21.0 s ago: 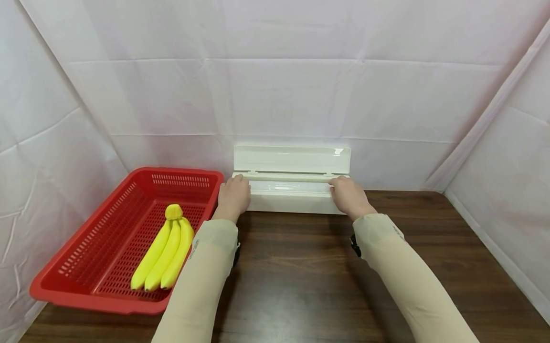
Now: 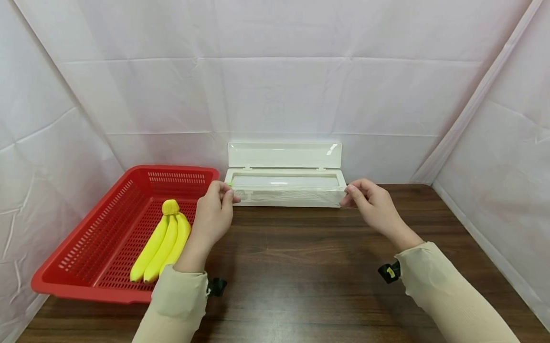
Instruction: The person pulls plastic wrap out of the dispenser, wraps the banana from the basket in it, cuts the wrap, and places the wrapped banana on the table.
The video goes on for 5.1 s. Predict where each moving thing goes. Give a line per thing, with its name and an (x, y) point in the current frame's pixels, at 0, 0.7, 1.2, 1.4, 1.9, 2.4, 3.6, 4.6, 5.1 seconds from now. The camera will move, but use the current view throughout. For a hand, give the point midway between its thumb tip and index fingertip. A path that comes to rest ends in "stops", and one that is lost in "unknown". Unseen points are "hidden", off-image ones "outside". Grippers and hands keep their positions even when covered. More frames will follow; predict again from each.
clear plastic wrap: (288, 193) (288, 195) (288, 198) (288, 199) (288, 201) (288, 205) (288, 211) (287, 217) (287, 219)
left hand: (242, 190) (244, 196) (244, 199) (244, 201) (244, 205) (243, 210) (242, 221) (244, 229) (245, 234)
right hand: (352, 190) (351, 195) (351, 199) (351, 201) (351, 204) (351, 206) (351, 217) (348, 224) (348, 228)

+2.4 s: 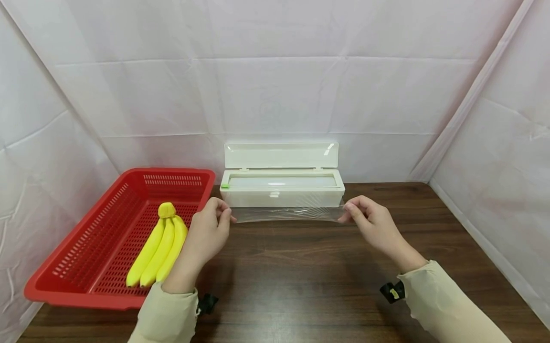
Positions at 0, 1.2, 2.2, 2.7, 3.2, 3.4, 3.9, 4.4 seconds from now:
clear plastic wrap: (285, 206) (286, 212) (285, 218) (285, 220) (284, 223) (285, 224) stops
left hand: (241, 211) (240, 223) (241, 231) (242, 235) (243, 240) (245, 241) (245, 250) (245, 254)
right hand: (349, 206) (349, 217) (347, 224) (346, 228) (345, 231) (345, 232) (344, 238) (341, 244)

